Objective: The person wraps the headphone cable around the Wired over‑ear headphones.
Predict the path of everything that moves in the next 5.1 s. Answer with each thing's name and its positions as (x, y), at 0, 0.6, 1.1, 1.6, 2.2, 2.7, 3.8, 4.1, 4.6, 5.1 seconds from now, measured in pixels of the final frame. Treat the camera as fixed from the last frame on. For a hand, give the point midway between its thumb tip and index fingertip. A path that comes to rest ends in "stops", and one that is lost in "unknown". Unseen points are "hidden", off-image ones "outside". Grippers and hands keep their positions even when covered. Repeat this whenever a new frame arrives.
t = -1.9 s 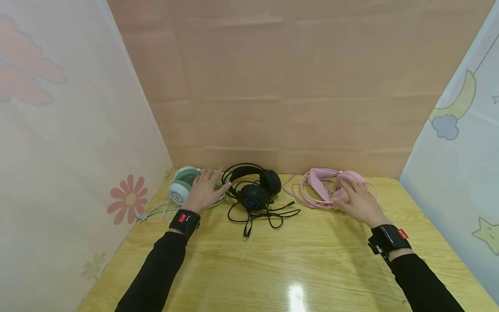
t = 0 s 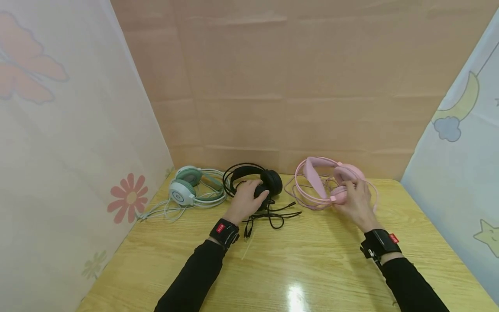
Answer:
pink wired over-ear headphones: (328, 180) (314, 177) (309, 177) (310, 176) (309, 176) (311, 173) (294, 178) (288, 179) (281, 185) (280, 186)
left hand: (269, 188) (287, 174) (291, 167) (289, 167) (287, 173) (284, 165) (272, 178) (265, 184) (256, 184) (253, 181)
right hand: (345, 197) (331, 195) (322, 199) (324, 198) (329, 196) (329, 195) (313, 198) (308, 197) (303, 201) (303, 203)

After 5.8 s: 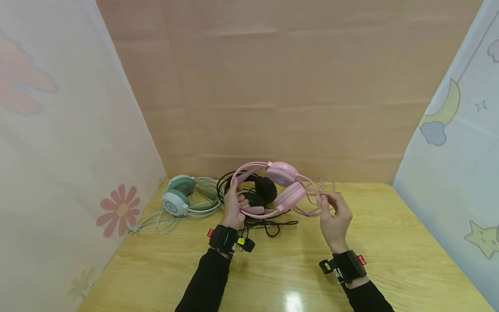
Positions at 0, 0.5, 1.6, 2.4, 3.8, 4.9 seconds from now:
right hand: (328, 197) (312, 199) unknown

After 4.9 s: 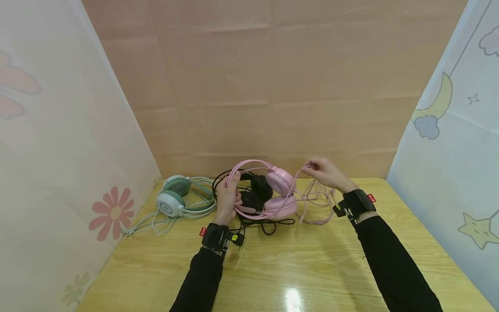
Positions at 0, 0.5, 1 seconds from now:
right hand: (307, 171) (297, 164) (294, 166)

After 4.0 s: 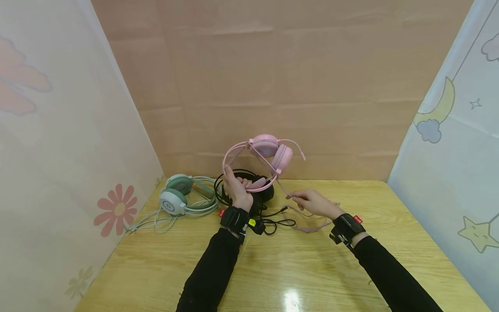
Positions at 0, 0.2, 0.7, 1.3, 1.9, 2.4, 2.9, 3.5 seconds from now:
pink wired over-ear headphones: (259, 162) (260, 161) (261, 167) (267, 170) (268, 173) (271, 175) (276, 176) (276, 181)
left hand: (232, 169) (234, 170) (239, 168) (251, 167) (252, 166) (257, 167) (266, 164) (264, 167)
right hand: (294, 200) (293, 200) (297, 199) (309, 193) (311, 191) (309, 189) (309, 181) (306, 178)

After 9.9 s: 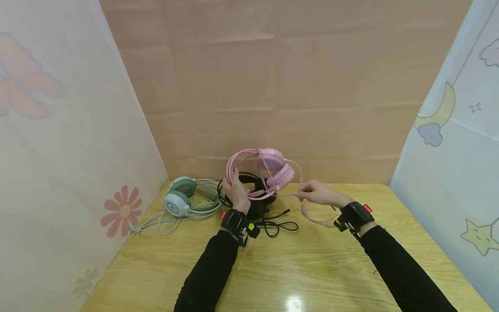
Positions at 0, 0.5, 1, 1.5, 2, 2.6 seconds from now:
pink wired over-ear headphones: (261, 174) (266, 175) (267, 176) (271, 178) stops
left hand: (239, 174) (243, 173) (246, 173) (252, 173) (252, 175) (251, 178)
right hand: (302, 200) (305, 197) (303, 203) (307, 195) (314, 194) (316, 193)

